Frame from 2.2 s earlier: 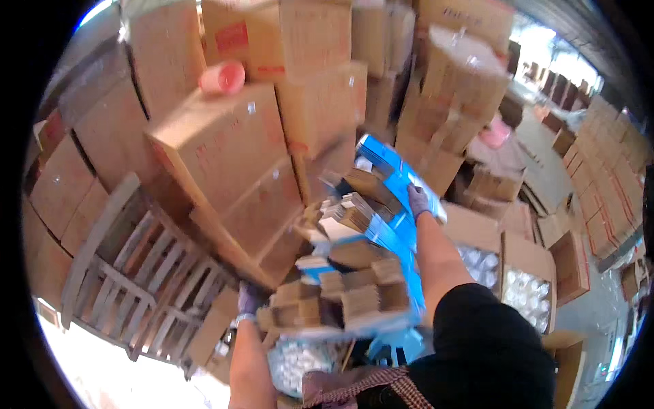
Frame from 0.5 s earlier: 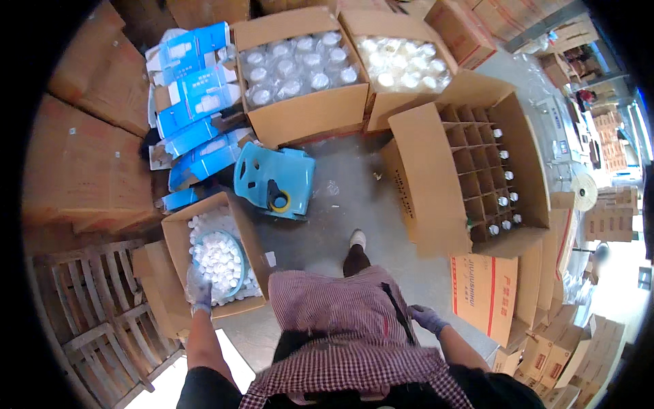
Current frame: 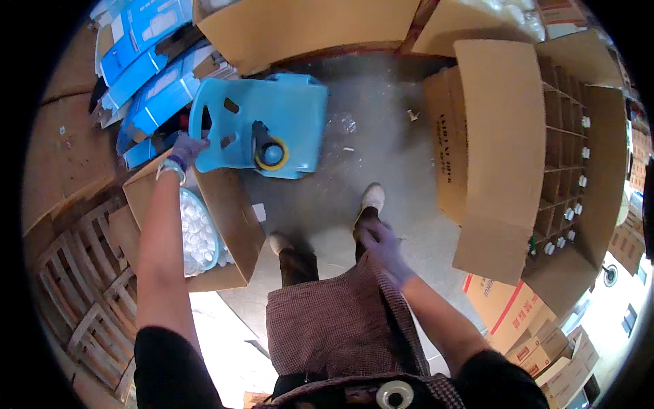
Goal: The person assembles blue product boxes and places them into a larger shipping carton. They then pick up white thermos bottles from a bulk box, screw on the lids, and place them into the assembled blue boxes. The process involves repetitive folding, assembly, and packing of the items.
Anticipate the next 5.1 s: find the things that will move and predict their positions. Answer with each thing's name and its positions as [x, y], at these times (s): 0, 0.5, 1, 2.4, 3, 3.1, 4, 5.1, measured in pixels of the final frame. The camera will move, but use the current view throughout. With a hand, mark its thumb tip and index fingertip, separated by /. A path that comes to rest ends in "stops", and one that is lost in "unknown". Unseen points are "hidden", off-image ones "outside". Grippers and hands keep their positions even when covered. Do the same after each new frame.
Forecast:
small blue plastic chair: [261, 125] [290, 161] [284, 162] hidden hidden hidden hidden hidden
tape dispenser with yellow roll: [269, 149] [319, 183] [451, 235] hidden hidden hidden [320, 225] [320, 225]
clear plastic bag: [165, 262] [179, 246] hidden hidden hidden hidden hidden hidden
empty red-striped shipping carton: [506, 307] [506, 307] [506, 307] [506, 307] [506, 307] [535, 296] [457, 336] hidden
left hand: [214, 140]/[212, 135] [241, 195]/[230, 183] [212, 176]/[206, 173] [463, 64]/[493, 60] [503, 105]/[526, 102] [501, 103]/[522, 98] [507, 97]/[537, 99] [431, 29]/[458, 3]
right hand: [362, 242]/[364, 231] [305, 212]/[308, 203] [447, 249]/[436, 249] [340, 202]/[339, 205] [522, 274]/[536, 294] [535, 276]/[551, 293] [456, 353]/[457, 354] [454, 335]/[459, 339]

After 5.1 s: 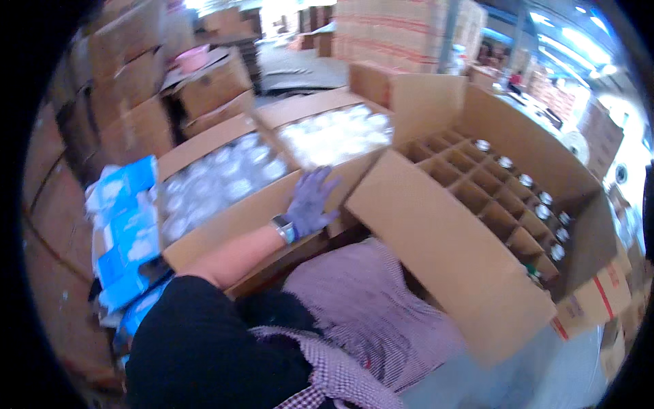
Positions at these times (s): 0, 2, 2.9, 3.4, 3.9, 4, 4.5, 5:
stack of flat blue boxes: [128, 245] hidden [427, 280] [425, 284] [427, 279] [425, 281] [426, 292] [414, 297]
clear plastic strap: hidden hidden [449, 262] [454, 262] [438, 275] [408, 300] [376, 336] [317, 368]
clear plastic strap: hidden hidden [376, 320] [376, 320] [376, 320] [376, 320] [371, 338] [311, 377]
right hand: outside [392, 251]/[404, 216] [491, 314]/[485, 311] [485, 317]/[488, 314] [470, 333]/[473, 330] [449, 354]/[454, 349] [408, 381]/[417, 374] outside/[337, 402]

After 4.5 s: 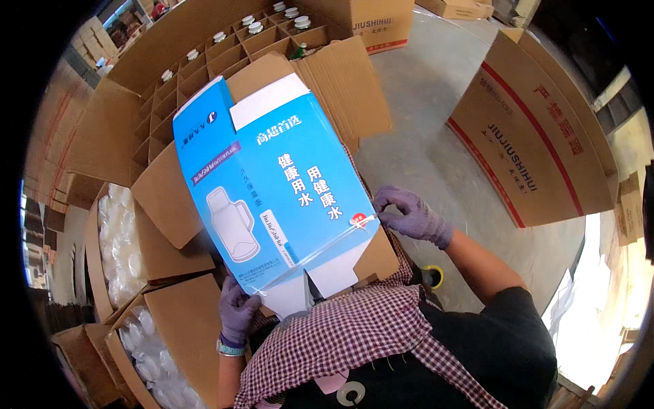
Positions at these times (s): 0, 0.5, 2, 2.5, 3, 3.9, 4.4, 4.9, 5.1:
stack of flat blue boxes: [281, 189] [281, 205] [274, 187] [331, 166] [356, 186] [279, 198] [280, 194] [175, 90] [177, 95]
clear plastic strap: [322, 248] [348, 322] hidden hidden hidden hidden hidden hidden hidden
clear plastic strap: [322, 257] [356, 333] hidden hidden hidden hidden hidden hidden hidden
thin bunch of flat blue boxes: hidden hidden [232, 202] [222, 197] [131, 233] outside hidden hidden hidden
left hand: [259, 298]/[256, 285] [196, 236]/[201, 217] [193, 239]/[214, 222] [191, 241]/[210, 222] [141, 287]/[147, 247] [230, 208]/[212, 209] [224, 237]/[231, 209] [133, 107]/[151, 103] [117, 116]/[121, 116]
right hand: [383, 222]/[378, 211] [401, 317]/[392, 302] [291, 214]/[332, 150] [290, 231]/[329, 154] [283, 341]/[246, 214] [256, 259]/[233, 228] [343, 199]/[342, 161] [212, 31]/[215, 47] [249, 22]/[259, 15]

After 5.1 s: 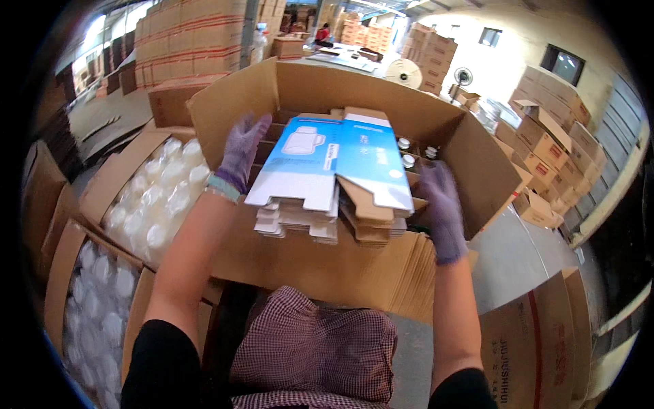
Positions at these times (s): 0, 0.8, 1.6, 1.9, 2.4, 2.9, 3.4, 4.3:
blue thermos box: hidden hidden hidden [360, 157] outside hidden outside [364, 405]
left hand: [277, 124]/[276, 125] [393, 379]/[380, 371] [269, 211]/[233, 150] [269, 209]/[264, 175] [114, 183]/[104, 144] unknown
right hand: [431, 178]/[433, 171] [390, 306]/[445, 228] [252, 328]/[265, 323] [392, 221]/[403, 188] outside outside outside/[480, 356] outside/[384, 408]

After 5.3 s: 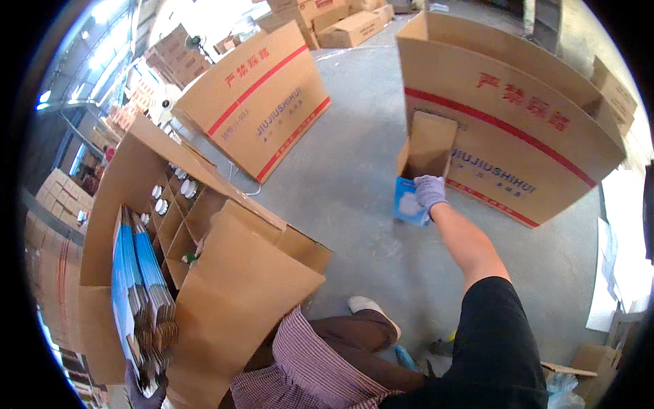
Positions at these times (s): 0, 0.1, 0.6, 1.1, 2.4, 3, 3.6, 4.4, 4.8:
blue thermos box: [421, 179] [416, 173] [405, 180] [414, 192] stops
blue thermos box: hidden hidden [129, 315] hidden hidden outside [479, 205] [449, 208] [449, 208]
left hand: [154, 386]/[132, 364] [152, 387]/[132, 369] [150, 393]/[141, 381] unknown
right hand: [417, 190]/[415, 189] [417, 185]/[415, 184] [383, 195]/[384, 170] unknown

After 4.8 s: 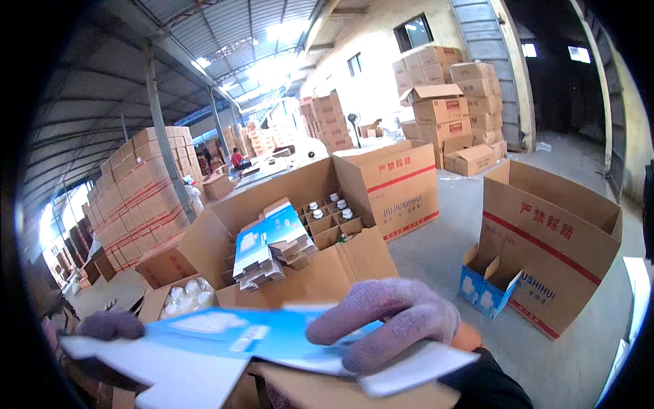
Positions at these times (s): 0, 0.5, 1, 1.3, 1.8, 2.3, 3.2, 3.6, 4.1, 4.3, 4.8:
blue thermos box: [266, 353] [279, 338] [288, 324] [294, 331] [305, 362] [455, 278] [516, 321] [515, 314] stops
blue thermos box: hidden hidden hidden hidden hidden hidden [263, 241] [235, 234] [219, 356] [269, 352] [243, 321]
left hand: [135, 342]/[109, 323] [247, 329]/[262, 332] [292, 286]/[295, 276] [288, 281]/[286, 269] [318, 353]/[330, 328] [291, 271]/[269, 235] [230, 289]/[228, 274] [199, 255]/[190, 252] [179, 310]/[143, 300] [205, 292]/[185, 278] [199, 345]/[207, 296]
right hand: [407, 382]/[354, 349] [343, 281]/[337, 247] [319, 338]/[311, 280] [319, 330]/[317, 295] [357, 246]/[339, 242] [499, 255]/[493, 241] [517, 314]/[524, 305] [425, 277]/[434, 248] outside [414, 365]/[327, 328] [303, 279]/[296, 244]

